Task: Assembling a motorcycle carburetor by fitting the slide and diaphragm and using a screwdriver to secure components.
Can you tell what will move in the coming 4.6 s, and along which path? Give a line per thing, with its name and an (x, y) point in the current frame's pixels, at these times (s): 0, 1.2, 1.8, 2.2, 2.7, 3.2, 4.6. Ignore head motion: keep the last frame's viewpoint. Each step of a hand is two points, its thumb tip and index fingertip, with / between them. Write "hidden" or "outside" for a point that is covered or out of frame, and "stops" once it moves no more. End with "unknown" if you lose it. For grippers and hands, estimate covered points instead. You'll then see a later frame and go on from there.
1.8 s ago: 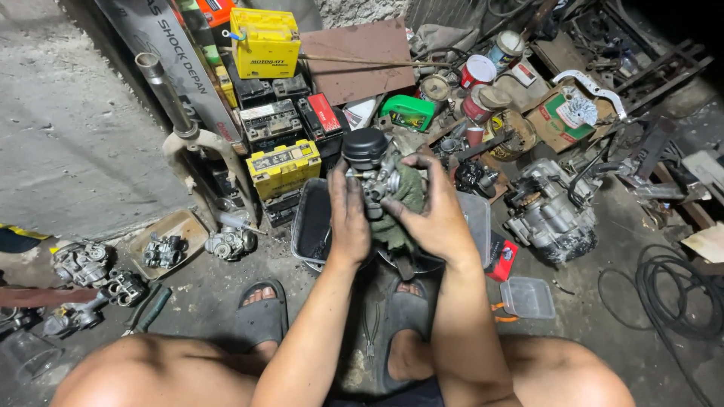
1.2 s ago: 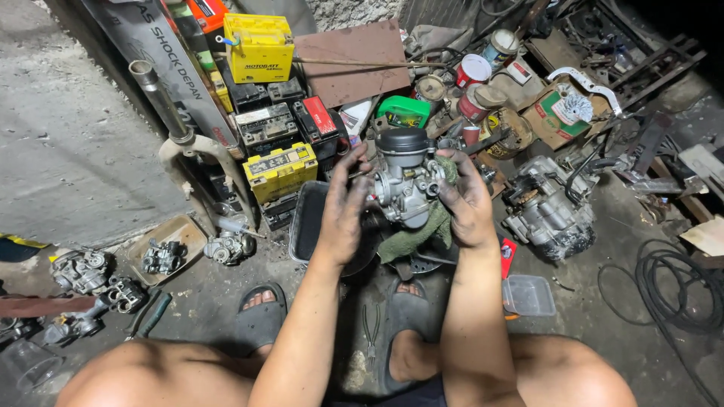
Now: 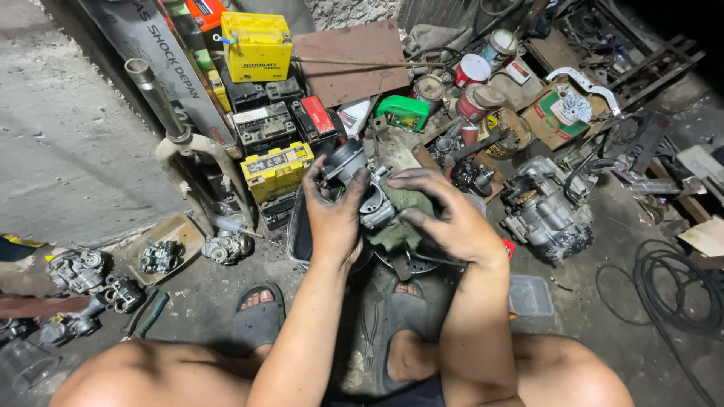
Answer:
metal carburetor with black cap: (360, 185) (331, 183) (341, 183) (343, 185) (353, 184) (368, 185) (384, 197)
green cloth rag: (405, 219) (379, 236) (380, 226) (381, 232) (404, 222) (406, 189) (428, 226)
left hand: (364, 174)/(321, 163) (327, 165)/(291, 178) (352, 168)/(308, 176) (349, 167)/(305, 176) (355, 168)/(313, 167) (367, 179)/(336, 156) (402, 206)/(361, 156)
right hand: (400, 215)/(394, 189) (388, 227)/(381, 209) (383, 230)/(378, 211) (380, 251)/(377, 237) (405, 213)/(393, 194) (419, 200)/(404, 183) (441, 202)/(430, 183)

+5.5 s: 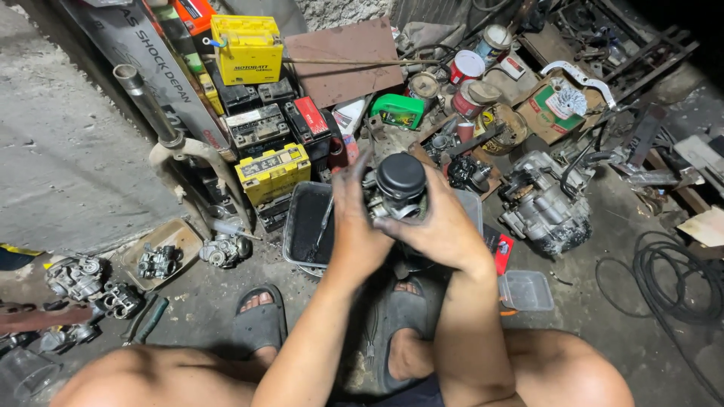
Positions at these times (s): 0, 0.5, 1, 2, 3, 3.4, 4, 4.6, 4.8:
metal carburetor with black cap: (397, 192) (423, 189) (452, 193) (477, 196) (464, 211) (479, 212) (478, 205) (446, 218) (451, 216)
green cloth rag: (409, 243) (388, 214) (392, 204) (420, 193) (405, 198) (430, 201) (429, 198) (422, 203) (420, 202)
left hand: (416, 215)/(370, 146) (390, 194)/(371, 146) (403, 202)/(400, 192) (436, 229)/(421, 193) (417, 204)/(412, 190) (447, 234)/(450, 205) (438, 222)/(442, 200) (435, 209)/(441, 179) (431, 209)/(440, 183)
right hand: (375, 226)/(403, 165) (417, 202)/(430, 164) (468, 199)/(454, 150) (501, 200)/(456, 157) (465, 234)/(443, 172) (478, 241)/(447, 177) (476, 235)/(453, 167) (445, 238)/(441, 193) (443, 235)/(424, 184)

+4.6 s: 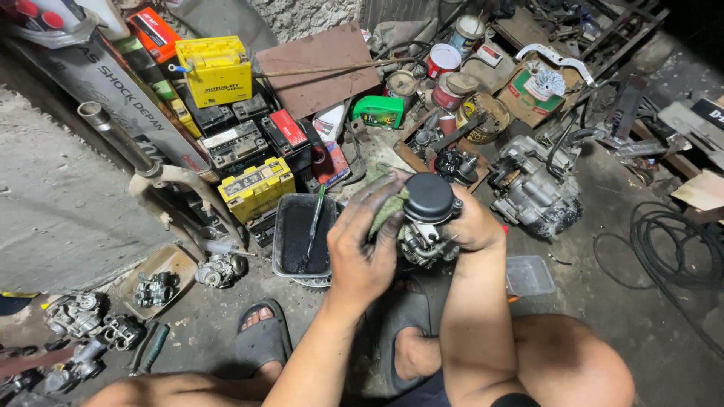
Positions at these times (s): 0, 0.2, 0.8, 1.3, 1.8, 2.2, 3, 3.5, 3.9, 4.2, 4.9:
metal carburetor with black cap: (428, 217) (425, 216) (424, 218) (445, 192) (418, 186) (427, 179) (443, 171) (434, 176) (437, 172) (443, 170) (454, 167)
green cloth rag: (388, 208) (386, 207) (379, 210) (364, 207) (365, 218) (373, 232) (365, 184) (393, 192) (402, 157) (409, 151) (421, 141)
left hand: (401, 212)/(405, 182) (397, 212)/(404, 186) (389, 205)/(401, 180) (327, 183)/(331, 170) (340, 171)/(341, 167) (337, 165)/(348, 198) (381, 191)/(373, 176) (424, 230)/(417, 155) (457, 218)/(423, 144) (459, 210)/(433, 149) (461, 197)/(451, 150)
right hand: (428, 237)/(420, 193) (418, 236)/(397, 186) (427, 236)/(421, 189) (462, 218)/(432, 139) (414, 208)/(406, 159) (416, 196)/(413, 152) (429, 185)/(436, 152) (423, 183)/(434, 156) (423, 185)/(444, 142) (434, 187)/(452, 140) (455, 190)/(465, 141)

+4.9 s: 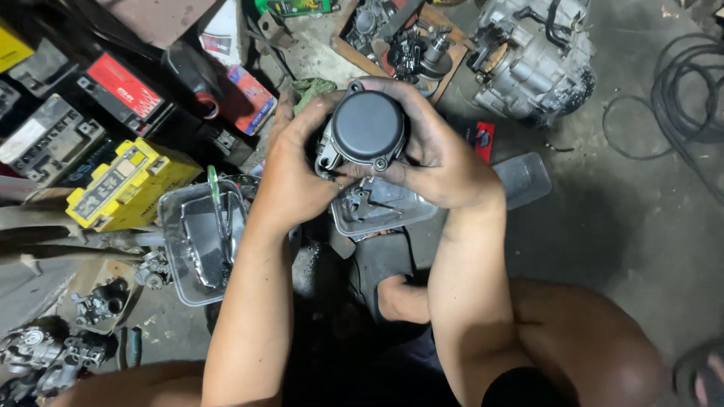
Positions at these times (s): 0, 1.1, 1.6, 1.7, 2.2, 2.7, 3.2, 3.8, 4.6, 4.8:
metal carburetor with black cap: (362, 133) (276, 170) (214, 193) (198, 198) (139, 200) (64, 241) (86, 242) (126, 225) (137, 236) (143, 217)
green cloth rag: (311, 90) (229, 130) (255, 141) (261, 144) (288, 156) (304, 179) (304, 221) (241, 296) stops
left hand: (383, 174)/(355, 101) (301, 197)/(256, 143) (242, 206)/(183, 158) (220, 207)/(171, 175) (140, 213)/(108, 181) (87, 244)/(23, 217) (97, 246)/(33, 195) (181, 234)/(125, 196) (178, 252)/(114, 211) (185, 240)/(116, 206)
right hand: (366, 176)/(368, 86) (274, 211)/(270, 122) (283, 144)/(262, 149) (282, 143)/(257, 165) (321, 153)/(288, 126) (313, 163)/(307, 150) (296, 211)/(306, 204) (124, 276)/(91, 172) (108, 289)/(70, 185) (109, 251)/(107, 166)

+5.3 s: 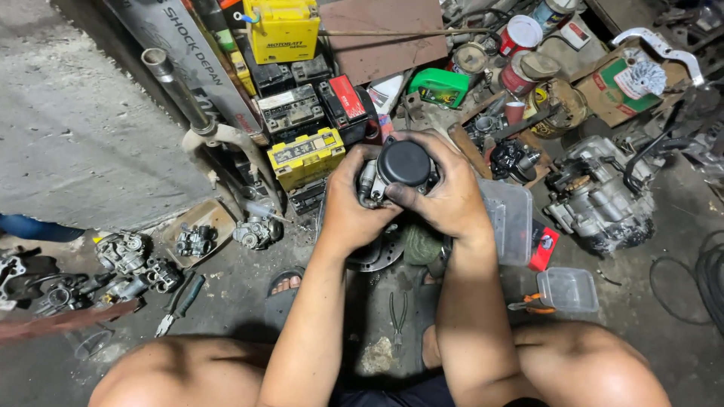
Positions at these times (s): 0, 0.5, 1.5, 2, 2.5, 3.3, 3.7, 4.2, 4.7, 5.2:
metal carburetor with black cap: (396, 173) (362, 173) (381, 212) (375, 209) (371, 214) (353, 191) (364, 205) (381, 223) (395, 227) (395, 230)
orange-handled screwdriver: (427, 193) (427, 193) (427, 193) (427, 193) (427, 193) (427, 193) (415, 188) (471, 143) (534, 220) (503, 218)
left hand: (399, 203)/(388, 160) (355, 158)/(354, 151) (382, 186)/(385, 169) (374, 216)/(387, 155) (360, 214)/(393, 163) (340, 175)/(360, 163) (375, 207)/(374, 147) (370, 253)/(395, 183) (396, 263)/(423, 196) (395, 262)/(421, 199)
right hand: (382, 198)/(395, 139) (392, 197)/(396, 146) (406, 222)/(389, 163) (426, 219)/(431, 156) (428, 209)/(428, 171) (438, 177)/(440, 169) (432, 182)/(432, 184) (476, 127)/(501, 117) (635, 194)/(574, 194) (584, 192)/(533, 190)

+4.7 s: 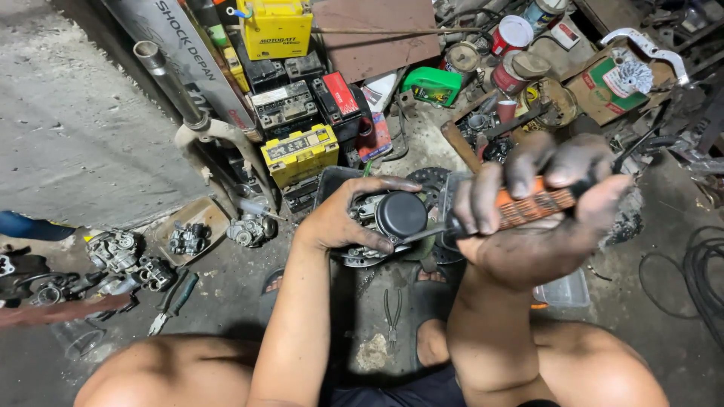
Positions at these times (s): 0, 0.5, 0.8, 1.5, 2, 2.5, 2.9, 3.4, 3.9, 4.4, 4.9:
metal carburetor with black cap: (387, 222) (387, 224) (387, 227) (384, 225) (377, 218) (384, 220) (385, 212) (389, 217) (395, 209) (398, 205) (401, 202)
orange-handled screwdriver: (523, 207) (493, 205) (487, 209) (477, 205) (450, 219) (463, 205) (458, 200) (475, 216) (502, 207) (510, 210) (504, 198)
left hand: (388, 257)/(415, 191) (388, 256)/(413, 193) (386, 261)/(415, 202) (384, 259)/(408, 198) (385, 245)/(382, 188) (399, 253)/(408, 190) (391, 246)/(405, 178) (397, 251)/(412, 184) (401, 247)/(412, 173) (413, 242)/(413, 167) (419, 241)/(415, 165)
right hand: (620, 181)/(562, 182) (572, 180)/(522, 179) (560, 181)/(508, 192) (552, 181)/(494, 184) (491, 207)/(455, 207) (509, 182)/(470, 163) (517, 181)/(476, 171) (527, 185)/(488, 206) (552, 185)/(518, 183) (558, 172)/(522, 186) (564, 160)/(523, 165)

